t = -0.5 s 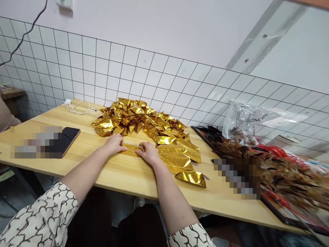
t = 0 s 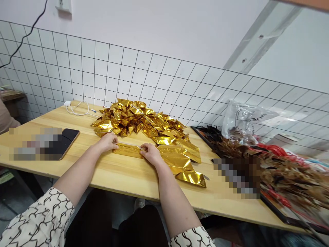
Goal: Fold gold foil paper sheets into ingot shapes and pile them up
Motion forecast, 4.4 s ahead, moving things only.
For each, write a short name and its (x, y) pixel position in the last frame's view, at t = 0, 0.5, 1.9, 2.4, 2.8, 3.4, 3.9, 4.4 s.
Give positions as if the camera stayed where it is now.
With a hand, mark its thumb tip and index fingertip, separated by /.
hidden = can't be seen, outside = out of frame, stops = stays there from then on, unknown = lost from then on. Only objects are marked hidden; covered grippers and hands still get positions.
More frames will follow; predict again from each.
right hand: (140, 152)/(138, 148) (140, 152)/(138, 149) (140, 149)/(139, 146) (137, 148)/(138, 145) (137, 149)/(138, 145) (137, 148)/(137, 147) (138, 145)/(138, 146) (140, 151)/(139, 151)

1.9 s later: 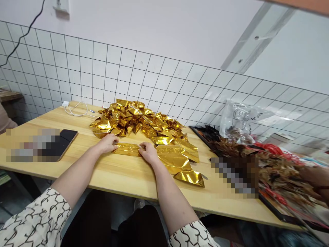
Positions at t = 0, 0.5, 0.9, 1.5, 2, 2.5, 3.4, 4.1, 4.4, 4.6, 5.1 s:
left hand: (116, 147)/(118, 144) (118, 146)/(118, 143) (117, 147)/(118, 145) (120, 144)/(118, 144) (120, 149)/(121, 144) (117, 150)/(117, 149) (124, 147)/(117, 151) (128, 150)/(120, 151) (124, 150)/(117, 150) (121, 150)/(115, 149) (124, 151)/(129, 152)
right hand: (139, 149)/(137, 146) (136, 149)/(137, 145) (136, 149)/(136, 145) (136, 148)/(136, 147) (137, 145)/(137, 146) (139, 151)/(137, 151) (145, 156)/(137, 154) (131, 150)/(137, 153) (135, 150)/(140, 153) (136, 151)/(141, 153) (138, 151)/(141, 153)

